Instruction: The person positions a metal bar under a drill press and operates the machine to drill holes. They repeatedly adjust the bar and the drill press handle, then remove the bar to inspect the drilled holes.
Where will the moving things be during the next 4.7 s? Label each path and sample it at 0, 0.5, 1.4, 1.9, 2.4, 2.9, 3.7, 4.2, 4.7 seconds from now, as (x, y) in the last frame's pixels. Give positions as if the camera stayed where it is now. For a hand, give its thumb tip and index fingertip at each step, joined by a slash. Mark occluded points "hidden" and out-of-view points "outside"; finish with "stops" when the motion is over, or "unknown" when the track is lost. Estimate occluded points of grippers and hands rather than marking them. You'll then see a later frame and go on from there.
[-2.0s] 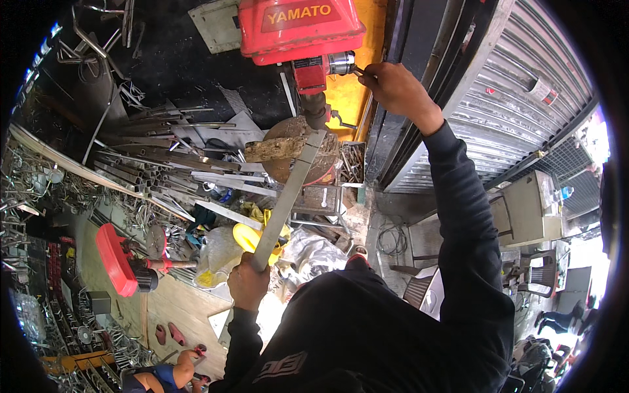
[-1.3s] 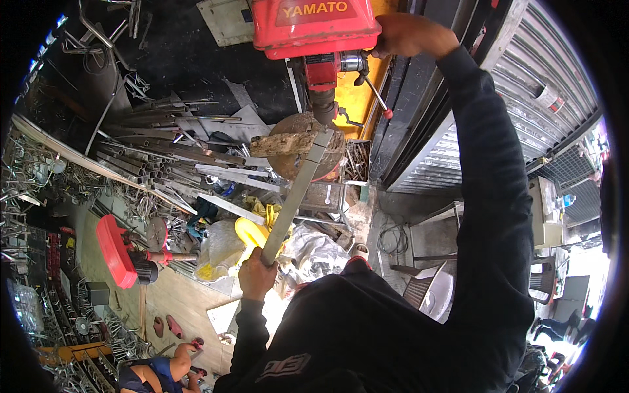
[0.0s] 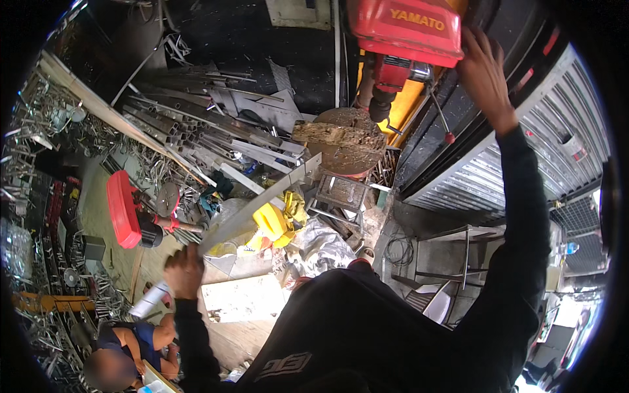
long flat metal bar: (236, 221) (191, 122) (264, 205) (313, 203) (333, 181) (342, 168) stops
left hand: (199, 257)/(197, 251) (211, 168)/(224, 152) (263, 229)/(252, 225) (314, 221)/(299, 209) (337, 192)/(322, 185) (347, 178)/(329, 170) stops
right hand: (452, 51)/(450, 38) (238, 188)/(238, 181) (508, 48)/(505, 44) (451, 61)/(464, 65) (444, 65)/(441, 74) (438, 73)/(438, 70) (435, 87)/(433, 89) (431, 93)/(431, 91) (418, 94)/(424, 104)

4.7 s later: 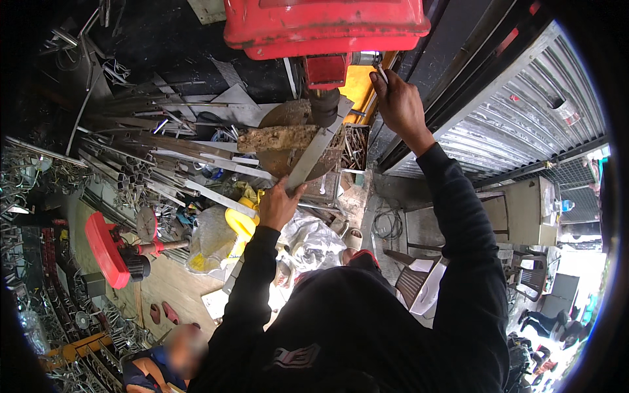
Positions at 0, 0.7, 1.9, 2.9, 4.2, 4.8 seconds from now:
left hand: (304, 186)/(287, 177) (293, 199)/(283, 180) (287, 194)/(283, 179) stops

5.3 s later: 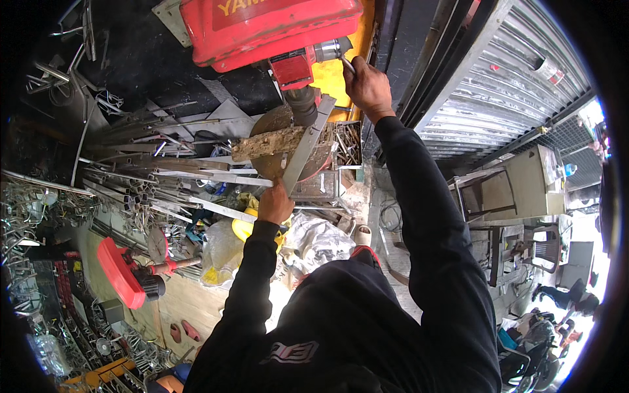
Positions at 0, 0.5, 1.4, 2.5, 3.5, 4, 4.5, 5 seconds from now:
long flat metal bar: (292, 172) (291, 171) (291, 172) (290, 173) (285, 173) (273, 168) (277, 165) (279, 164)
left hand: (287, 199)/(278, 181) (284, 199)/(277, 183) (285, 198)/(278, 184) (284, 198)/(277, 184) (276, 194)/(271, 179) (268, 186)/(261, 173) (271, 185)/(264, 174) (275, 179)/(267, 173)
right hand: (343, 66)/(355, 69) (342, 67)/(351, 69) (339, 67)/(349, 68) (338, 66)/(348, 68) (337, 64)/(345, 64) (335, 62)/(343, 64) (346, 74)/(355, 78) (357, 43)/(341, 24)

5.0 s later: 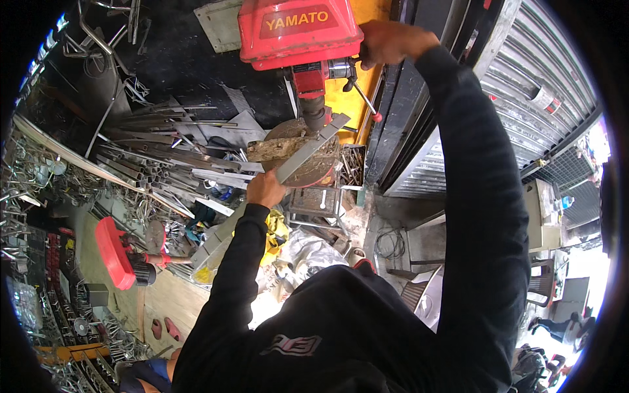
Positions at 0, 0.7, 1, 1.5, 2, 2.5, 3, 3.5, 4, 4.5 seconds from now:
long flat metal bar: (286, 169) (265, 202) (267, 206) (271, 204) (273, 206) (274, 209) (278, 214) (290, 218) (304, 219) (309, 223)
drill press feed handle with red knobs: (352, 74) (354, 74) (354, 74) (354, 72) (356, 70) (361, 73) (365, 79) (367, 83) (366, 87) (360, 86)
left hand: (281, 182)/(274, 176) (257, 222)/(252, 212) (258, 226)/(254, 215) (262, 225)/(256, 215) (263, 225)/(257, 216) (266, 229)/(260, 220) (271, 233)/(264, 225) (282, 240)/(275, 232) (303, 249)/(290, 239) (312, 251)/(298, 242)
right hand: (365, 66)/(353, 49) (367, 57)/(371, 52) (366, 56)/(371, 54) (353, 68)/(365, 66) (356, 80)/(362, 80) (353, 86)/(363, 88) (358, 87)/(363, 85) (363, 87)/(364, 80) (361, 88)/(361, 81) (358, 87)/(357, 77)

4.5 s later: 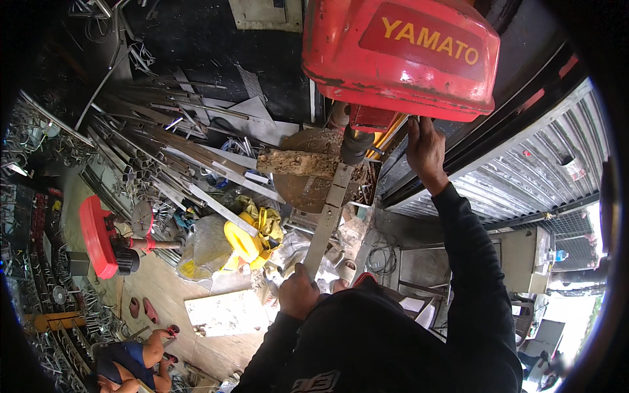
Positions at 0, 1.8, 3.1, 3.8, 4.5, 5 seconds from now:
drill press feed handle with red knobs: (415, 119) (404, 113) stops
left hand: (315, 282)/(302, 271) (305, 266)/(304, 277) stops
right hand: (412, 119)/(413, 106) (400, 118)/(412, 126) stops

